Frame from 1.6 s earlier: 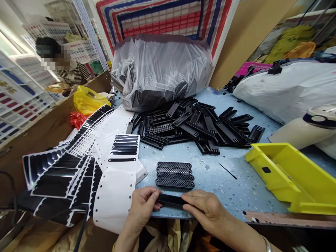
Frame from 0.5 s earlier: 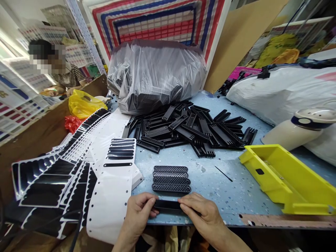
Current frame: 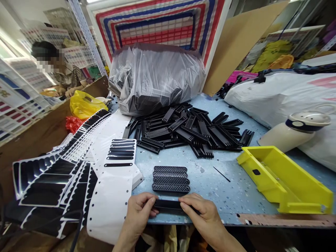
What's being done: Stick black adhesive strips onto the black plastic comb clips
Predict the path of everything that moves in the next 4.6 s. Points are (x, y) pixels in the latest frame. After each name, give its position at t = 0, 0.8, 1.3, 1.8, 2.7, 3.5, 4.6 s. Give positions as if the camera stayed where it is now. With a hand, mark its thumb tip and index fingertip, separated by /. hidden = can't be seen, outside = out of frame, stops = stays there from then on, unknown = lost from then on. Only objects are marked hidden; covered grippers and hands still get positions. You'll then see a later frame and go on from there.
thin black pick tool: (222, 174) (222, 174) (222, 174) (204, 203) (198, 213) (196, 214) (203, 189)
left hand: (159, 196)/(159, 200) (162, 204)/(163, 199) (174, 209)/(179, 211) (179, 208)/(183, 207) (178, 207)/(182, 211) (178, 207)/(184, 209) (179, 207)/(184, 211)
right hand: (182, 201)/(176, 203) (198, 213)/(190, 203) (223, 173)/(221, 176) (208, 203)/(200, 203) (196, 209)/(193, 221) (191, 209)/(190, 223) (188, 204)/(188, 213)

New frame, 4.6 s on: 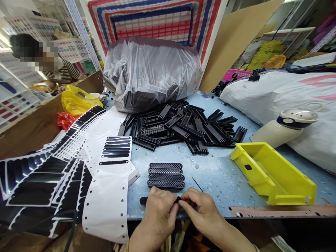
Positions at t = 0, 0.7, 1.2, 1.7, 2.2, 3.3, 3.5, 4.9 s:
left hand: (174, 202)/(179, 205) (148, 202)/(155, 207) stops
right hand: (182, 199)/(182, 208) (175, 197)/(182, 203) (176, 197)/(184, 203) (177, 197)/(184, 202) (179, 197)/(185, 202) (179, 196)/(184, 201) (178, 196)/(184, 202) (172, 191)/(187, 203)

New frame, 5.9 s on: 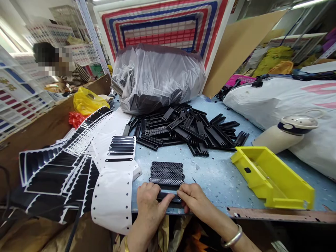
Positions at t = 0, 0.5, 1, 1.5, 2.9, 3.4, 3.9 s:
black plastic comb clip: (167, 199) (168, 201) (169, 200) (166, 198) (165, 198) (171, 191) (171, 191)
black adhesive strip: (167, 197) (168, 199) (169, 198) (165, 196) (165, 196) (171, 190) (171, 190)
left hand: (171, 190)/(161, 198) (172, 194)/(162, 197) (162, 187)/(161, 194) (159, 190)/(150, 192) (157, 190)/(151, 196) (126, 176)/(127, 173) (122, 191)/(116, 179)
right hand: (176, 191)/(183, 201) (180, 198)/(179, 206) (180, 198)/(180, 205) (174, 198)/(174, 192) (174, 201)/(173, 199) unknown

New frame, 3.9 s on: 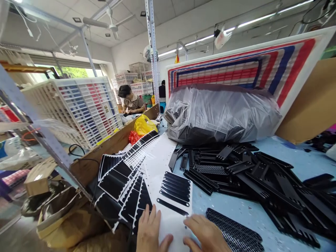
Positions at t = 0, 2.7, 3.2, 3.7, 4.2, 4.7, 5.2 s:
black adhesive strip: (172, 207) outside outside outside outside outside outside
black plastic comb clip: (233, 241) (233, 241) (233, 241) (233, 241) (233, 241) outside outside
left hand: (165, 231)/(161, 212) outside unknown

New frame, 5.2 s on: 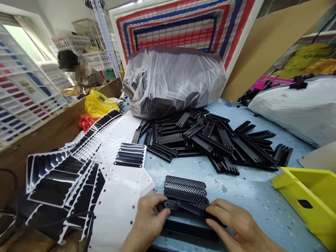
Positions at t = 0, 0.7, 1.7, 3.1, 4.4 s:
black adhesive strip: (197, 211) (186, 208) stops
left hand: (166, 210)/(171, 202) (165, 210)/(169, 200) (166, 209)/(170, 199) (167, 200)/(168, 206) (172, 202)/(171, 205)
right hand: (214, 214)/(207, 220) (203, 213)/(199, 220) (201, 211)/(198, 222) (202, 212)/(196, 224) (201, 213)/(197, 226)

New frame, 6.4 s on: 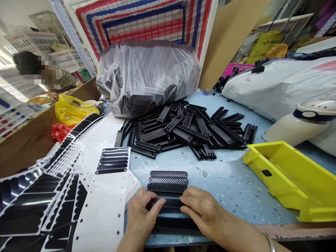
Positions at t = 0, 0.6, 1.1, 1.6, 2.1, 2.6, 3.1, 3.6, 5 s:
left hand: (160, 198)/(159, 202) (161, 198)/(159, 202) (160, 198)/(159, 202) (160, 196)/(159, 202) (168, 206)/(166, 196) (173, 208)/(171, 198) (168, 206)/(172, 204) stops
right hand: (185, 207)/(179, 212) (187, 207)/(179, 210) (183, 202)/(177, 207) (193, 189)/(188, 196) (195, 207)/(192, 203) (181, 206)/(182, 195) (175, 198)/(183, 206) (182, 198)/(185, 204) (207, 171)/(206, 177)

